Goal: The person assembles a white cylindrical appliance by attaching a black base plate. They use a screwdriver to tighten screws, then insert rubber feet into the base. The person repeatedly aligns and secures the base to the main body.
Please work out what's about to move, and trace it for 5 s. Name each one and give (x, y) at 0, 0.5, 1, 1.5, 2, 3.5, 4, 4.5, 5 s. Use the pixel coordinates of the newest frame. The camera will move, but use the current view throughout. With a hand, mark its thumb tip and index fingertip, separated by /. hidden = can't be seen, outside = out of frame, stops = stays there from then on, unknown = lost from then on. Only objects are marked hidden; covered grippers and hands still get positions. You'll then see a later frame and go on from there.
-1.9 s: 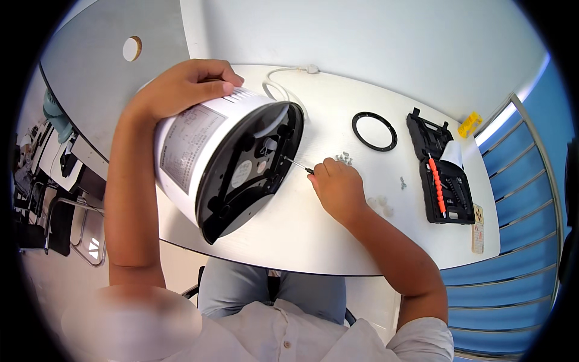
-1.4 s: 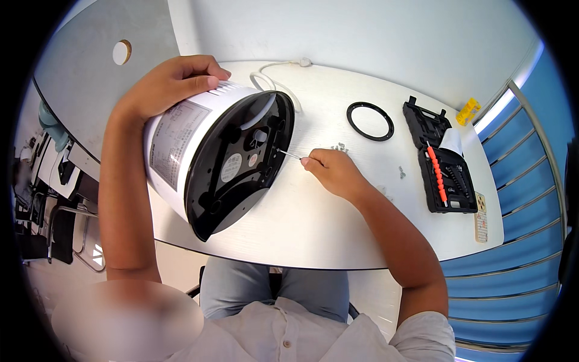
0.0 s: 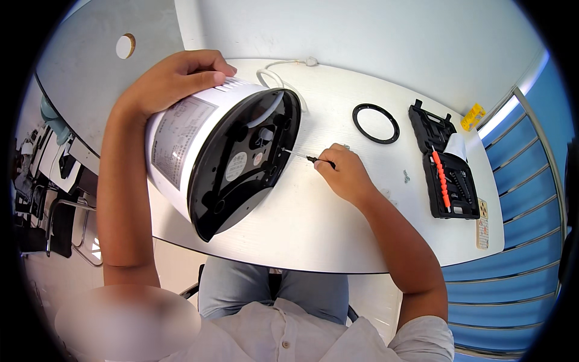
black-handled screwdriver: (312, 159) (314, 157) (313, 158) (313, 159) (312, 160) (313, 161) (314, 161) (318, 168) (284, 163)
right hand: (316, 163)/(322, 164) (317, 162)/(324, 162) (320, 164)/(322, 160) (316, 165)/(323, 164) (316, 163)/(320, 159) (311, 167)/(323, 161) (313, 167)/(326, 163) (304, 167)/(317, 164) (286, 159)/(289, 150)

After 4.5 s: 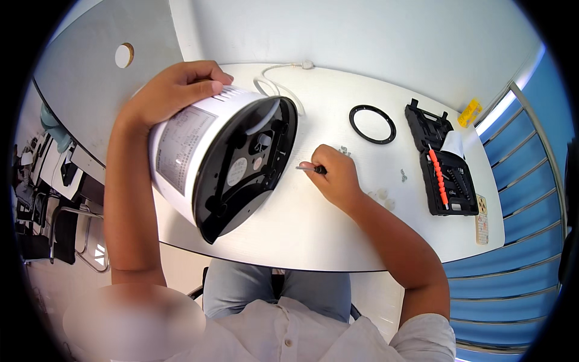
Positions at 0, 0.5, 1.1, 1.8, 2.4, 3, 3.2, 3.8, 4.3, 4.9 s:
black-handled screwdriver: (317, 169) (283, 165) (347, 138) (331, 146) (309, 159) (307, 158) (306, 161) (305, 160) (305, 162) (304, 155)
right hand: (302, 168)/(315, 165) (285, 161)/(287, 153) (346, 145)/(348, 147) (331, 155)/(326, 154) (314, 164)/(322, 168) (313, 165)/(320, 166) (311, 167)/(318, 168) (308, 161)/(320, 170) (310, 165)/(317, 172) (304, 160)/(312, 158)

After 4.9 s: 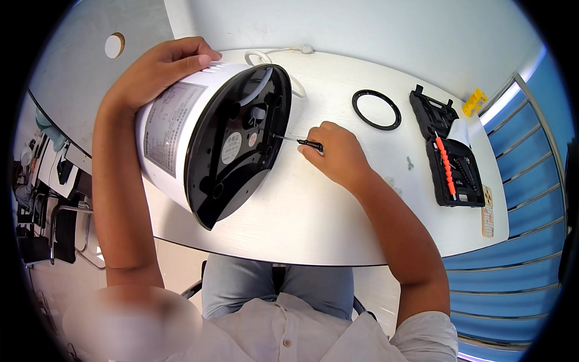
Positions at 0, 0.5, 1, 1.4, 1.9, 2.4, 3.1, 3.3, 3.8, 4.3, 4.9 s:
black-handled screwdriver: (305, 142) (300, 140) (303, 142) (304, 142) (306, 142) (306, 141) (305, 141) (305, 145) (312, 142) (284, 144) (285, 144)
right hand: (305, 147)/(313, 145) (305, 145)/(313, 144) (305, 148)/(314, 147) (303, 151)/(314, 144) (308, 150)/(316, 144) (312, 147)/(312, 139) (316, 146)/(314, 141) (316, 147)/(314, 141) (313, 149)/(318, 139) (282, 146)/(285, 138) (283, 146)/(288, 137)

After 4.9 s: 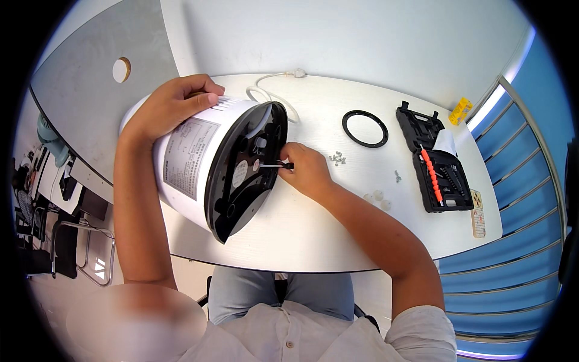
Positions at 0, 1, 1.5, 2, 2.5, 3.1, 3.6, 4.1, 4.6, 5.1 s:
white cylindrical appliance with black base: (217, 162) (219, 161) (219, 161) (220, 161) (221, 161) (220, 161) (220, 162) (221, 162) (221, 161) (222, 150)
black-handled screwdriver: (284, 166) (330, 151) (293, 185) (291, 188) (292, 187) (289, 189) (287, 191) (287, 189) stops
small silver screw: (280, 160) (311, 163) (328, 164) stops
left hand: (216, 100)/(216, 99) (217, 97)/(216, 97) (216, 97)/(217, 96) (218, 96)/(217, 96) (220, 94)/(217, 96) (220, 94)/(216, 96) (220, 94)/(216, 96) (218, 96)/(218, 96) (220, 97)/(218, 95) (227, 84)/(221, 91)
right hand: (282, 168)/(287, 159) (333, 160)/(326, 154) (298, 187)/(304, 190) (297, 189)/(303, 192) (298, 188)/(305, 191) (295, 194)/(301, 192) (290, 197)/(298, 193) (292, 194)/(298, 191) (290, 194)/(302, 193) (288, 192)/(300, 190)

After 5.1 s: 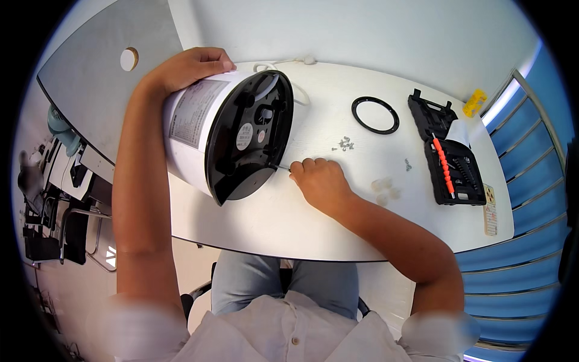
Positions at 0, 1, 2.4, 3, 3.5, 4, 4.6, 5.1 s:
left hand: (231, 68)/(226, 76) (226, 74)/(225, 80) (223, 77)/(223, 79) (222, 74)/(221, 78) (221, 77)/(222, 79) stops

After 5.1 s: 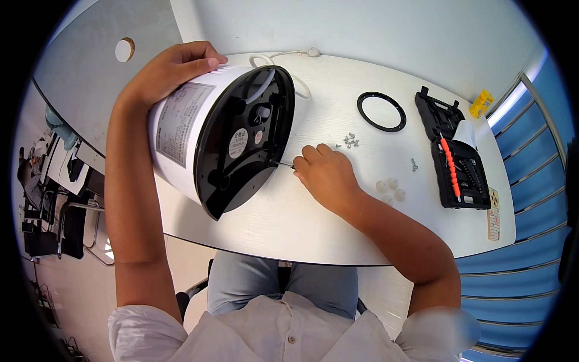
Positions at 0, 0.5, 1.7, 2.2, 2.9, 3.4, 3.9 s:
right hand: (301, 173)/(305, 169) (297, 173)/(307, 168) (305, 171)/(309, 168) (301, 169)/(306, 163) (314, 171)/(312, 167) (312, 170)/(309, 165) (310, 169)/(311, 165)

